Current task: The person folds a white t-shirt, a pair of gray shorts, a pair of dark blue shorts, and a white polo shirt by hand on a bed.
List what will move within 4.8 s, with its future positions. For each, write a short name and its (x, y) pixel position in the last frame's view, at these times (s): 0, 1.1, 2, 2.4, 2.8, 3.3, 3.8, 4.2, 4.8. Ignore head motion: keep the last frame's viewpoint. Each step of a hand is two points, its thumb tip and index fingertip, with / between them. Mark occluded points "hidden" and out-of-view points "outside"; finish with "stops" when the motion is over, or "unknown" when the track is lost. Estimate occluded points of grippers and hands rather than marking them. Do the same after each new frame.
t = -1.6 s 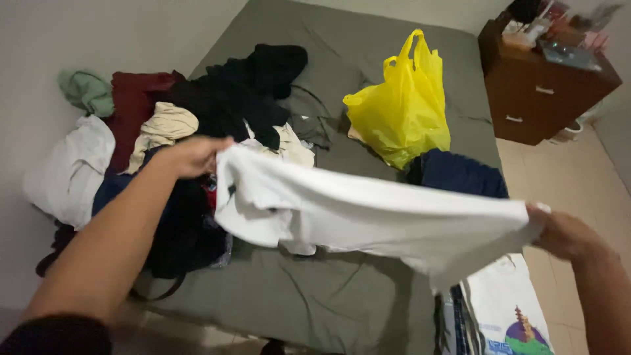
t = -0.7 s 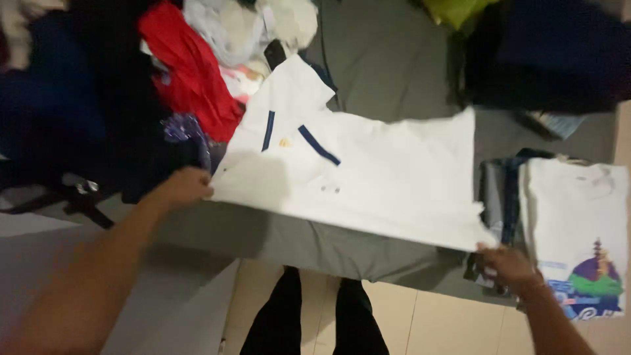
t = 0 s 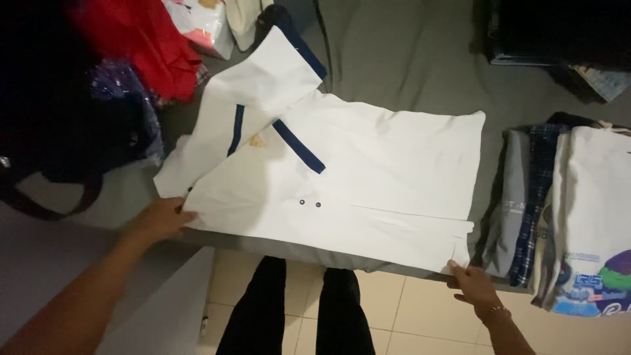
white polo shirt with navy trim: (330, 177) (326, 180) (306, 167) (307, 164) (308, 173) (308, 175) (312, 163) (328, 192) (318, 203)
left hand: (193, 217)/(187, 214) (213, 201)/(214, 196) (223, 177)/(220, 166) (219, 152)/(193, 132) (198, 131)/(182, 138) (214, 93)/(203, 91) (210, 62)/(208, 74) (200, 150)/(202, 142) (221, 181)/(216, 175)
right hand: (452, 262)/(454, 274) (299, 175)/(313, 164) (249, 239)/(241, 214) (307, 189)/(312, 162) (409, 175)/(424, 156) (433, 134)/(440, 111) (452, 127)/(463, 119) (477, 197)/(479, 185) (392, 212)/(394, 191)

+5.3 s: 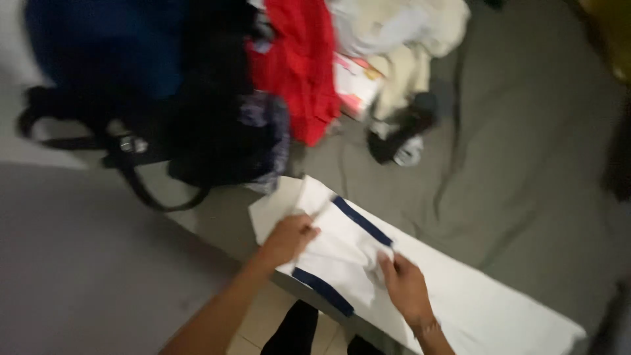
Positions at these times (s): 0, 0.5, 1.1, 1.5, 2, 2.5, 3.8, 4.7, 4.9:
white polo shirt with navy trim: (399, 281) (402, 274) (418, 303) (431, 311) (442, 321) (372, 273) (356, 254) (522, 310) (501, 307)
left hand: (319, 229)/(311, 233) (316, 190)/(302, 185) (298, 186)/(294, 171) (386, 296)/(396, 264) (388, 309)/(394, 273) (324, 221)/(348, 230) (332, 237)/(329, 239) (426, 277)/(418, 280) (419, 316)/(412, 312)
right hand: (381, 254)/(384, 266) (413, 240)/(417, 236) (539, 334)/(551, 334) outside outside (356, 258)/(361, 250) (409, 276)/(397, 272) outside outside

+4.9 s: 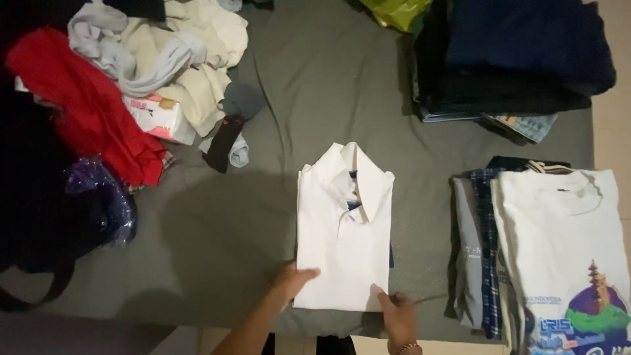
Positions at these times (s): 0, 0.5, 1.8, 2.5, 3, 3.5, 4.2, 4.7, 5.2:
white polo shirt with navy trim: (344, 232) (368, 239) (588, 284) (593, 263) stops
black leggings: (54, 222) (54, 222) (54, 222) (54, 222) (54, 222) (81, 246) (63, 253) (106, 240) (194, 252)
left hand: (316, 272)/(317, 272) (328, 256)/(351, 250) (516, 206)/(514, 206) (302, 198)/(308, 195) (134, 231)/(145, 226) (82, 203)/(87, 198) (115, 247)/(126, 250) (49, 247)/(106, 220) (137, 235)/(166, 244)
right hand: (377, 290)/(380, 295) (393, 285)/(396, 271) outside (365, 226)/(373, 209) (206, 214)/(212, 203) (108, 210)/(118, 203) (119, 213)/(122, 234) (163, 211)/(164, 209) (402, 203)/(385, 188)

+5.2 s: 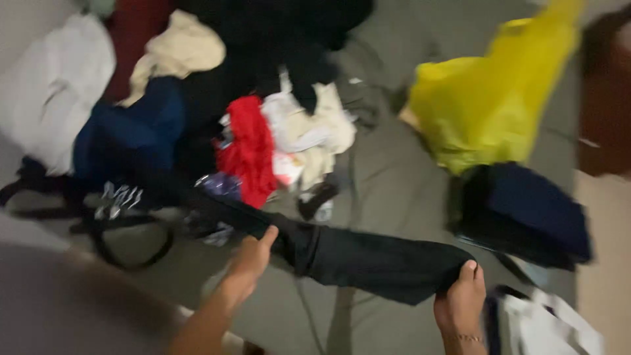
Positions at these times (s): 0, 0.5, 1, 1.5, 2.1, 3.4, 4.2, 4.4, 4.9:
black leggings: (320, 251) (478, 259) outside (582, 320) (561, 354) (481, 330) outside (500, 326) outside
left hand: (272, 228)/(273, 243) (386, 123)/(369, 134) (510, 199)/(485, 242) outside outside outside/(628, 346) (488, 315)/(506, 284) (527, 312)/(540, 288) (446, 348)/(463, 290)
right hand: (470, 260)/(456, 251) outside outside outside outside (490, 310)/(478, 295) (470, 298)/(472, 271) (461, 305)/(466, 276) (471, 329)/(479, 290)

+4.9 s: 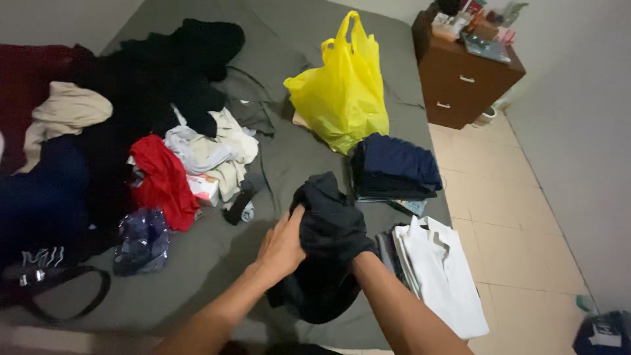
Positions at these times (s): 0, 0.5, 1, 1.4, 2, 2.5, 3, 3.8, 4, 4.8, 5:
black leggings: (325, 247) (334, 240) (329, 256) (327, 258) (315, 261) (319, 266) (312, 273) (308, 265) (313, 252) stops
left hand: (302, 247)/(301, 207) (315, 259)/(312, 234) (316, 261)/(317, 227) (317, 241)/(327, 227) (300, 251)/(312, 236) (305, 265)/(315, 252) (297, 268)/(298, 247) (292, 246)/(287, 230) (294, 246)/(294, 227) (307, 236)/(311, 231) (307, 228)/(312, 220)
right hand: (307, 227)/(307, 202) (325, 210)/(326, 195) (310, 242)/(312, 231) (316, 245)/(317, 227) (308, 253)/(301, 241) (313, 253)/(322, 247) (301, 268)/(299, 261) (291, 260)/(289, 247) (294, 254)/(295, 242) (302, 239)/(303, 228) (305, 232)/(302, 225)

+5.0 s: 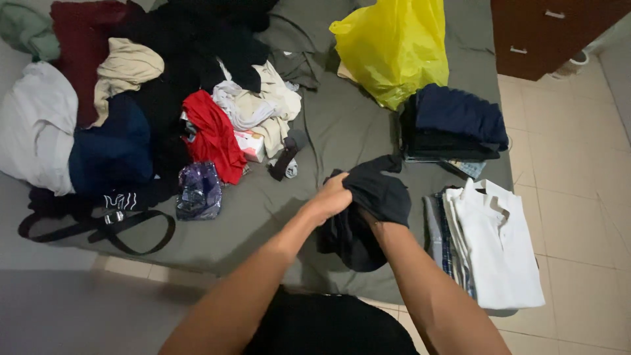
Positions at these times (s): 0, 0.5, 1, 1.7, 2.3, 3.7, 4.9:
black leggings: (367, 212) (348, 184) (272, 146) (289, 160) (308, 171) (346, 192) (366, 197)
left hand: (359, 187)/(363, 180) (328, 145)/(322, 145) (186, 102)/(176, 111) (196, 150)/(183, 126) (332, 141)/(337, 123) (377, 170)/(373, 150) (376, 169)/(384, 154)
right hand: (356, 191)/(353, 184) (347, 179)/(340, 169) (438, 147)/(440, 144) (576, 129)/(587, 124) (350, 156)/(359, 114) (359, 154)/(352, 150) (349, 169)/(353, 167)

